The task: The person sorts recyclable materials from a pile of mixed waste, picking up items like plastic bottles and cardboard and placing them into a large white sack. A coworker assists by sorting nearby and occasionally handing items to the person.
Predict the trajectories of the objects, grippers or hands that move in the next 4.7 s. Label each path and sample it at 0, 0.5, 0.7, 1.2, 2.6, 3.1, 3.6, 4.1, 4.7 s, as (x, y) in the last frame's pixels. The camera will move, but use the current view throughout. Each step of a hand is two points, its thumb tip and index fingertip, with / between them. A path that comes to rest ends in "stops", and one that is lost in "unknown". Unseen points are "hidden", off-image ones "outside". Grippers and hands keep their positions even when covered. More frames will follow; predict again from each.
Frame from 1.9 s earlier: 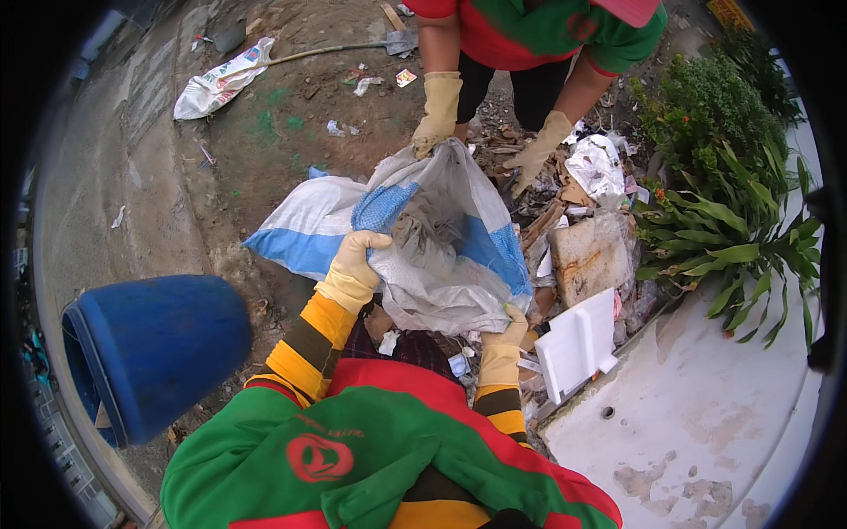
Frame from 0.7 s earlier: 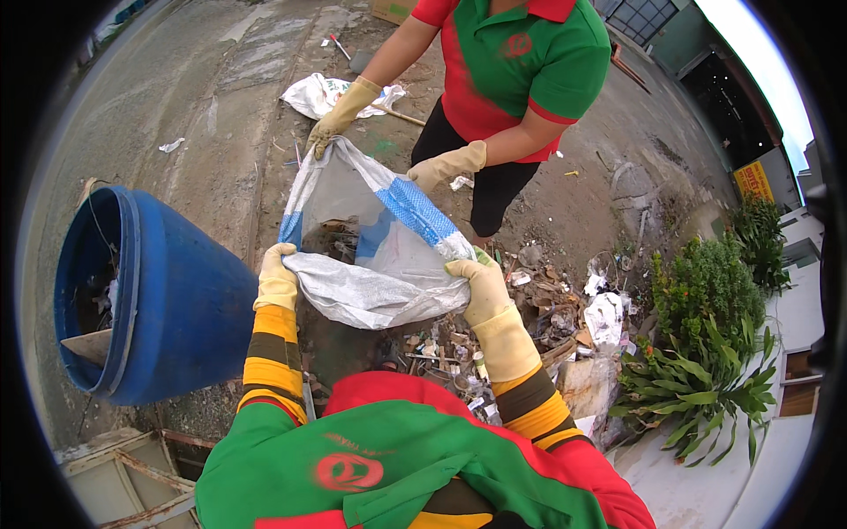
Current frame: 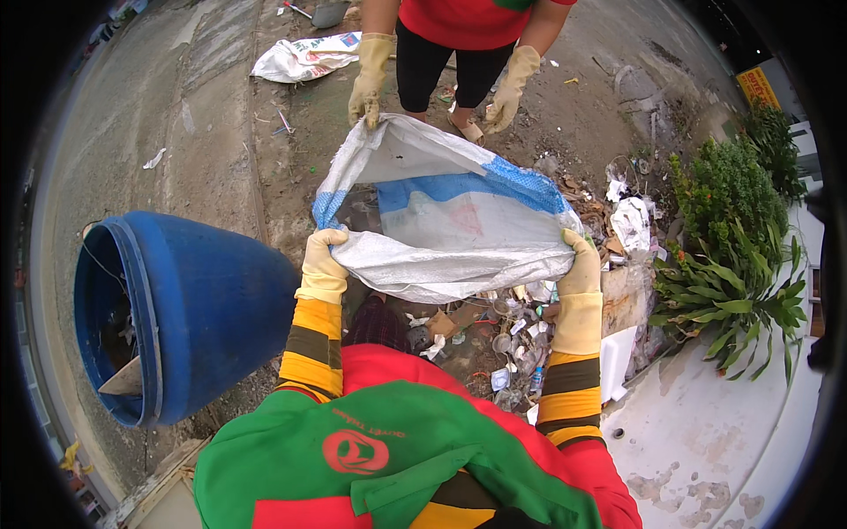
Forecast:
white woven sack with blue stripes: (437, 212) (453, 221) (493, 229) (565, 263) (564, 290) (559, 300) (540, 306) (500, 243) (488, 131)
left hand: (340, 239)/(345, 228) (393, 233)/(415, 210) (464, 242)/(493, 224) (531, 258)/(553, 216) (489, 256)/(529, 212) (483, 245)/(519, 209) (481, 278)/(518, 250) (408, 206)/(431, 189) (385, 131)/(413, 122)
right hand: (567, 233)/(563, 222) (567, 263)/(558, 259) (613, 297)/(601, 287) (649, 327)/(638, 313) (659, 373)/(651, 354) (610, 406)/(588, 366) (555, 353)/(551, 337) (563, 290)/(553, 270) (595, 171)/(575, 144)

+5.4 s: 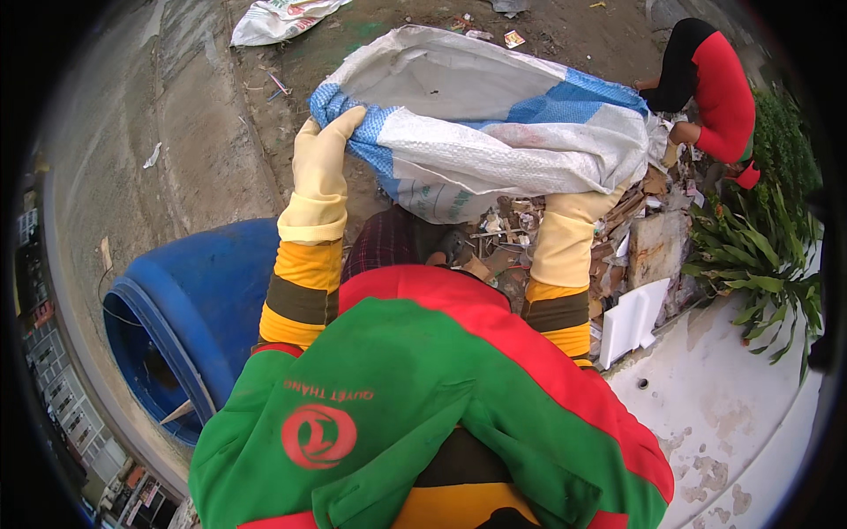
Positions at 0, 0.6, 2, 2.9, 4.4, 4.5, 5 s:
white woven sack with blue stripes: (476, 126) (503, 137) (540, 140) (511, 173) (505, 188) (504, 190) (510, 187)
left hand: (354, 112)/(351, 106) (400, 113)/(418, 103) (508, 146)/(521, 145) (506, 122)/(518, 118) (460, 154)/(474, 146) (457, 157)/(471, 150) (462, 166)/(467, 158)
right hand: (637, 164)/(620, 126) (613, 183)/(594, 160) (661, 157)/(680, 158) (644, 185)/(640, 170) (630, 217)/(623, 189) (631, 216)/(623, 187) (639, 215)/(630, 186)

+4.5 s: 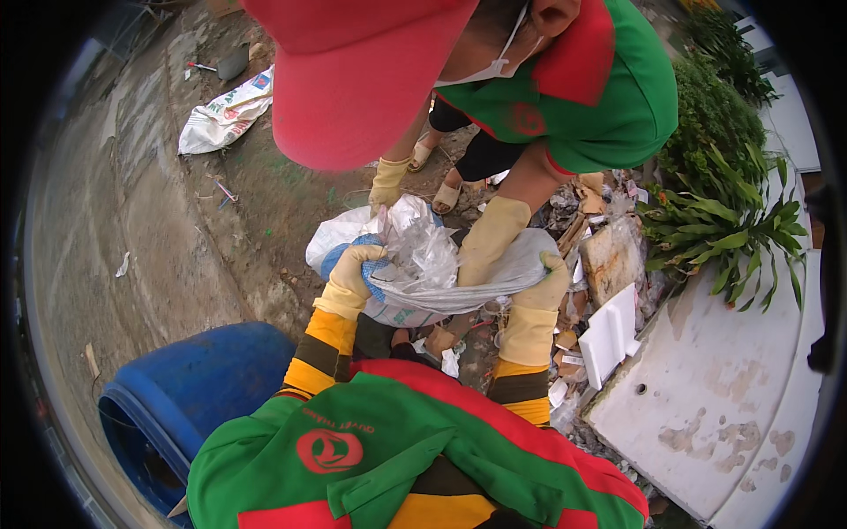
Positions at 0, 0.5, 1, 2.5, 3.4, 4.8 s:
white woven sack with blue stripes: (421, 271) (427, 266) (422, 262) (372, 232) (376, 249) (358, 254)
left hand: (376, 251)/(387, 241) (383, 257)/(386, 249) (379, 263)/(383, 235) (318, 263)/(330, 240) (316, 263)/(327, 242) (324, 257)/(327, 249)
right hand: (545, 256)/(534, 231) (555, 252)/(541, 226) (538, 247)/(527, 224) (490, 241)/(475, 226) (477, 273)/(464, 255) (483, 268)/(461, 256)

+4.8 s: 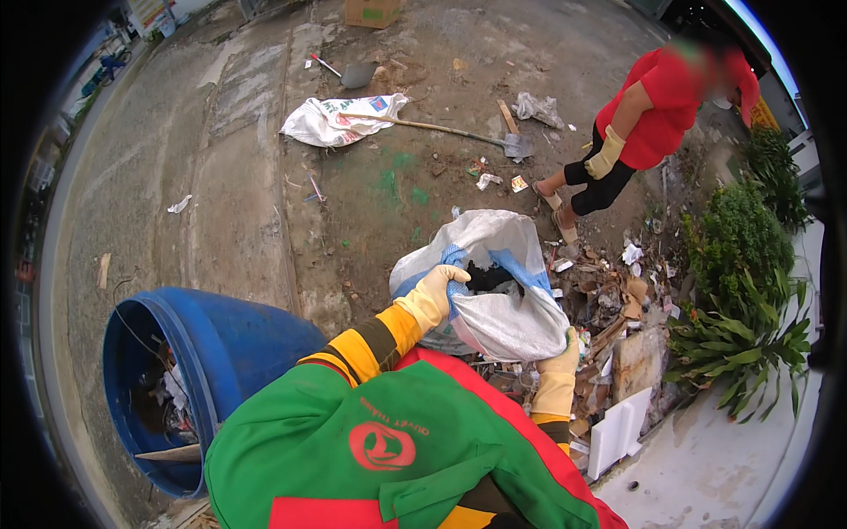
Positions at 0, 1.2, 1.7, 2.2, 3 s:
white woven sack with blue stripes: (483, 284) (507, 299) (486, 275) (476, 269) (468, 284)
left hand: (464, 275)/(466, 270) (457, 274)/(471, 266) (507, 310)/(506, 306) (516, 322)/(508, 312) (462, 314)/(456, 312)
right hand: (572, 326)/(555, 313) (554, 337)/(550, 323) (511, 314)/(501, 307) (478, 319)/(478, 316) (500, 342)/(493, 336)

